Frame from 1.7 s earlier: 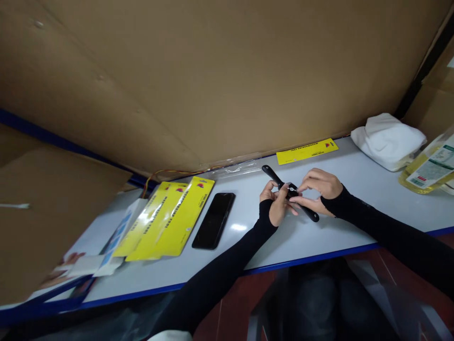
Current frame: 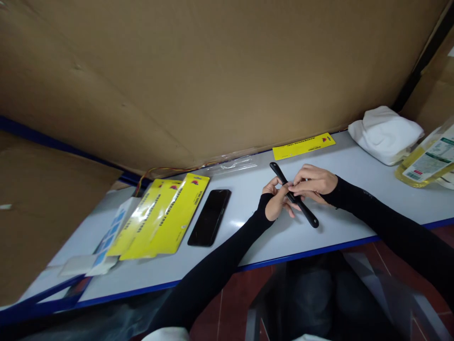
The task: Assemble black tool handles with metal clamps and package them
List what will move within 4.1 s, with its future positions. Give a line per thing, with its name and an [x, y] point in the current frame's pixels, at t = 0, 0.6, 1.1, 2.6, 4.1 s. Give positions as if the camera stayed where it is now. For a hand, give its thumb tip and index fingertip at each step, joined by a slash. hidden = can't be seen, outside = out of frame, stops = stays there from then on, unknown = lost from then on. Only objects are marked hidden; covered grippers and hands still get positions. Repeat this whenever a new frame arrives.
black two-handled spokeshave tool: [292, 194] [294, 193] [291, 193] [286, 190] [284, 189]
left hand: [295, 182]/[284, 185] [294, 180]/[286, 184] [292, 178]/[281, 183] [288, 179]/[276, 183] [285, 178]/[273, 182]
right hand: [294, 190]/[290, 194] [298, 190]/[297, 190] [291, 188]/[296, 184] [290, 199]/[303, 191] [285, 204]/[291, 191]

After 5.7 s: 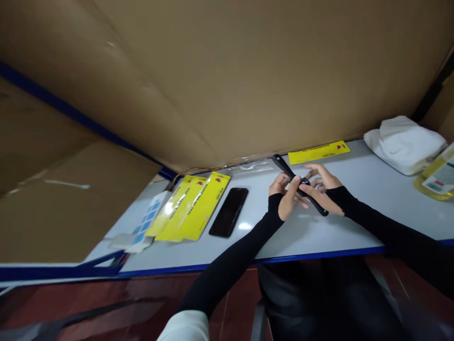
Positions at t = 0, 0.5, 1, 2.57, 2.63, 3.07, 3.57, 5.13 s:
black two-handled spokeshave tool: [301, 185] [319, 181] [329, 161] [305, 217] [307, 217] [310, 217] stops
clear plastic blister shell: [248, 168] [252, 165] [300, 173] [304, 219] [305, 219] [308, 218] stops
yellow backing card: [319, 152] [319, 152] [319, 152] hidden hidden [377, 121] [381, 119] [358, 136]
left hand: [305, 180]/[298, 184] [252, 159]/[252, 155] [300, 166]/[294, 162] [319, 213]/[318, 203] [320, 213]/[318, 203] [324, 212]/[321, 200] stops
right hand: [300, 188]/[303, 179] [306, 172]/[312, 174] [320, 168]/[322, 154] unknown

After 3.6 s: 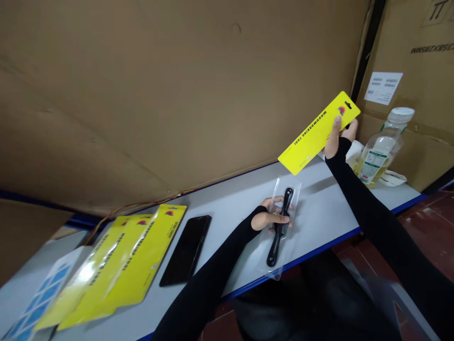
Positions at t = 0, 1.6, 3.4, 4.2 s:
yellow backing card: [319, 134] [308, 147] [280, 174] [279, 179]
left hand: [292, 219]/[289, 208] [292, 219]/[288, 207] [262, 182]/[253, 178] [259, 181]/[258, 182]
right hand: [333, 119]/[327, 109] [315, 126]/[316, 118] [295, 178]/[302, 164] [291, 182]/[300, 171]

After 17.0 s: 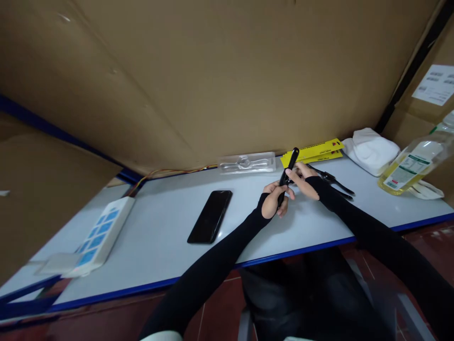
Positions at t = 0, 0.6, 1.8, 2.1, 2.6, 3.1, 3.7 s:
right hand: [284, 174]/[290, 170] [282, 187]/[285, 186] [282, 187]/[281, 179] [289, 185]/[283, 177] [285, 190]/[284, 184] [285, 190]/[283, 185] [285, 189]/[281, 179]

